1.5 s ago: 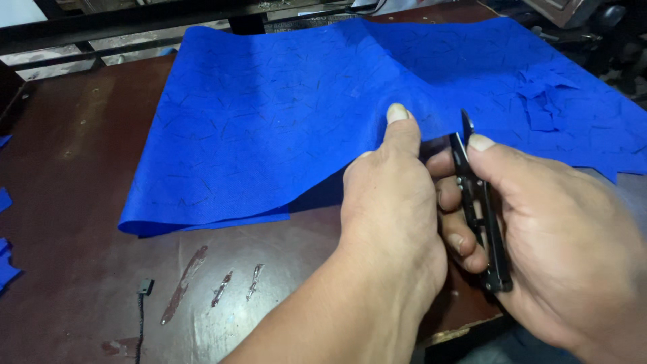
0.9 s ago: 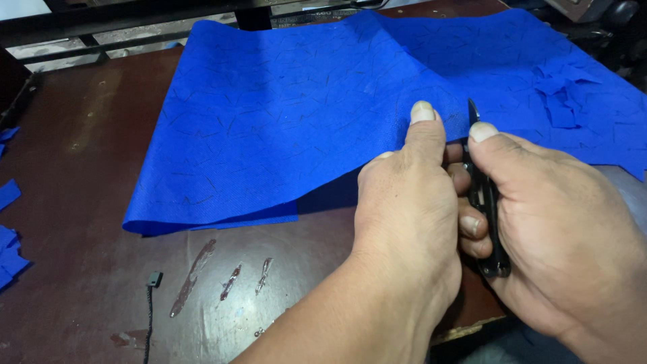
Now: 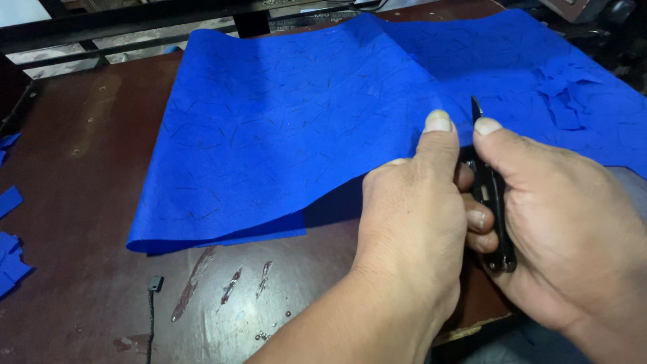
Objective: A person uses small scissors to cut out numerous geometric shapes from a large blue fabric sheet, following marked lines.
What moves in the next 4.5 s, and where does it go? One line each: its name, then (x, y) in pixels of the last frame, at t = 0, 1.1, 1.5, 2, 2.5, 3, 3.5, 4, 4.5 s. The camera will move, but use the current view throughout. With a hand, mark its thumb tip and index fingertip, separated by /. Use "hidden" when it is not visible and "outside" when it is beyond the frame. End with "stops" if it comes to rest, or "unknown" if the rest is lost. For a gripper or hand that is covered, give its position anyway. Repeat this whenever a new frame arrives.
large blue fabric sheet: (349, 107) (350, 111) (350, 111) (348, 112) (352, 112) (350, 87) (349, 80) (330, 91) (325, 91)
black thread snips: (489, 190) (491, 183) (493, 187) (487, 181) (493, 191) (488, 163) (483, 135) (478, 107) (439, 126)
left hand: (436, 113)/(474, 175) (450, 118)/(485, 175) (450, 126)/(485, 177) (448, 127)/(481, 177) (447, 104)/(463, 174) (546, 58)/(433, 157) (411, 148)/(413, 145) (369, 112)/(342, 102) (370, 95)/(374, 126)
right hand: (479, 122)/(465, 171) (468, 121)/(469, 156) (469, 118)/(469, 149) (466, 124)/(469, 153) (441, 158)/(448, 188) (449, 202)/(452, 210) (435, 191)/(444, 201) (475, 129)/(448, 134) (435, 142)/(407, 122)

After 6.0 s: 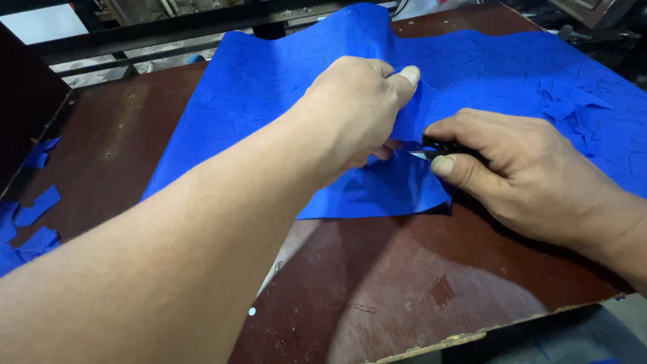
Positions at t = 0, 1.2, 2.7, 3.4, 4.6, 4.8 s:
large blue fabric sheet: (430, 91) (459, 82) (309, 121) stops
black thread snips: (450, 150) (445, 151) (504, 98) (496, 102) (481, 130) (491, 144)
small blue fabric piece: hidden hidden (433, 110) (420, 117) (403, 131) (415, 142)
left hand: (414, 73)/(406, 110) (448, 92)/(411, 120) (367, 150)/(355, 98) (409, 123)/(395, 112) (405, 139)/(381, 118) (403, 150)/(402, 139)
right hand: (440, 159)/(424, 139) (444, 157)/(437, 153) (448, 112)/(453, 78) (440, 121)/(441, 90) (433, 142)/(435, 116) (444, 112)/(437, 112)

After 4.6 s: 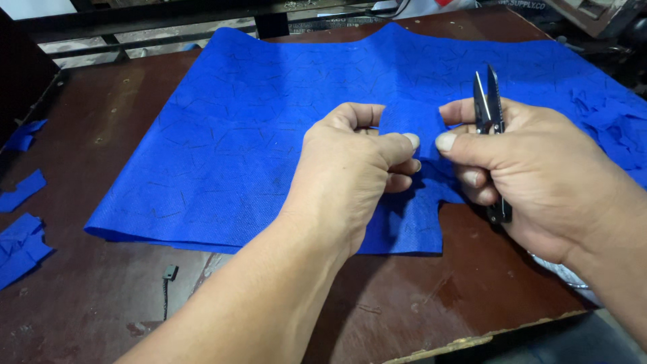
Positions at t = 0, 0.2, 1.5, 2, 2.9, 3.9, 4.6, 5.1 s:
black thread snips: (492, 131) (502, 146) (489, 164) (472, 181) (477, 175) (499, 145) (481, 177) (468, 187)
small blue fabric piece: (412, 129) (424, 141) (406, 111) (398, 103) (387, 105) (434, 133) (400, 119) (400, 112)
left hand: (415, 137)/(389, 115) (413, 148)/(413, 137) (412, 130)/(398, 123) (405, 112)/(390, 120) (384, 106)/(406, 121) (443, 157)/(411, 156) (406, 109)/(383, 127) (404, 105)/(390, 122)
right hand: (442, 142)/(445, 116) (456, 112)/(447, 112) (487, 113)/(442, 125) (462, 133)/(424, 146) (471, 125)/(431, 143) (457, 144)/(469, 119) (471, 127)/(434, 151) (448, 139)/(419, 162)

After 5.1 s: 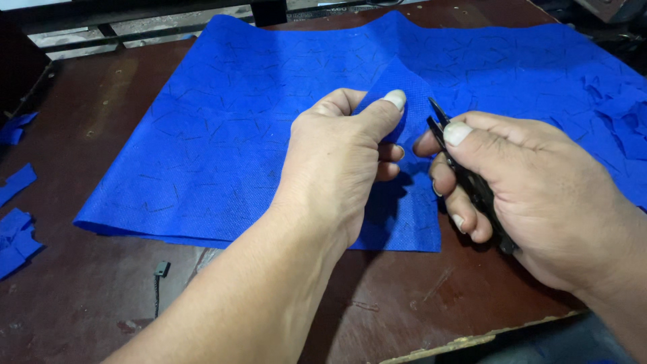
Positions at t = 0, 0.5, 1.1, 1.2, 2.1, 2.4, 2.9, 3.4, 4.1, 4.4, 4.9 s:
black thread snips: (470, 179) (472, 182) (475, 183) (474, 182) (475, 182) (477, 180) (478, 179) (476, 179) (503, 147) (515, 143) (472, 178)
small blue fabric piece: (398, 99) (401, 104) (405, 109) (403, 110) (412, 109) (415, 109) (422, 133) (424, 136) (435, 147) (447, 132) (391, 104)
left hand: (403, 92)/(388, 110) (406, 98)/(390, 118) (381, 77)/(377, 112) (365, 66)/(382, 102) (411, 106)/(398, 122) (416, 107)/(403, 125) (426, 119)/(410, 136) (429, 123)/(413, 138) (423, 142)/(440, 125) (437, 128)/(400, 144) (380, 99)/(378, 116)
right hand: (450, 128)/(419, 152) (448, 128)/(425, 156) (449, 128)/(427, 154) (449, 127)/(427, 155) (451, 131)/(459, 167) (452, 128)/(455, 171) (455, 126)/(454, 163) (456, 126)/(455, 159) (463, 134)/(464, 114) (468, 126)/(487, 115) (451, 122)/(409, 150)

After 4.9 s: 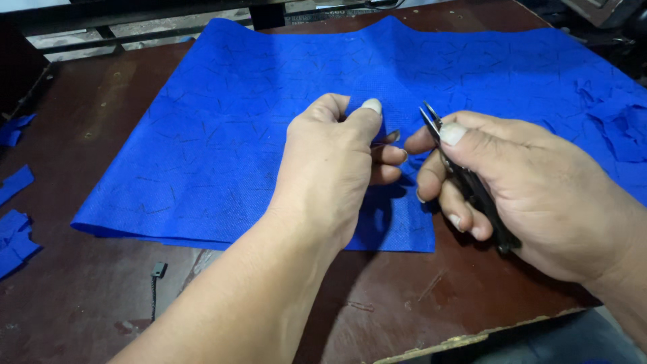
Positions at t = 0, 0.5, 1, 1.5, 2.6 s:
small blue fabric piece: (386, 106) (382, 101) (393, 105) (398, 103) (410, 109)
left hand: (376, 102)/(374, 119) (371, 98)/(366, 113) (387, 102)/(381, 125) (391, 104)/(385, 124) (407, 112)/(396, 135)
right hand: (446, 125)/(405, 152) (435, 132)/(400, 171) (431, 134)/(408, 170) (431, 132)/(409, 168) (428, 131)/(433, 175)

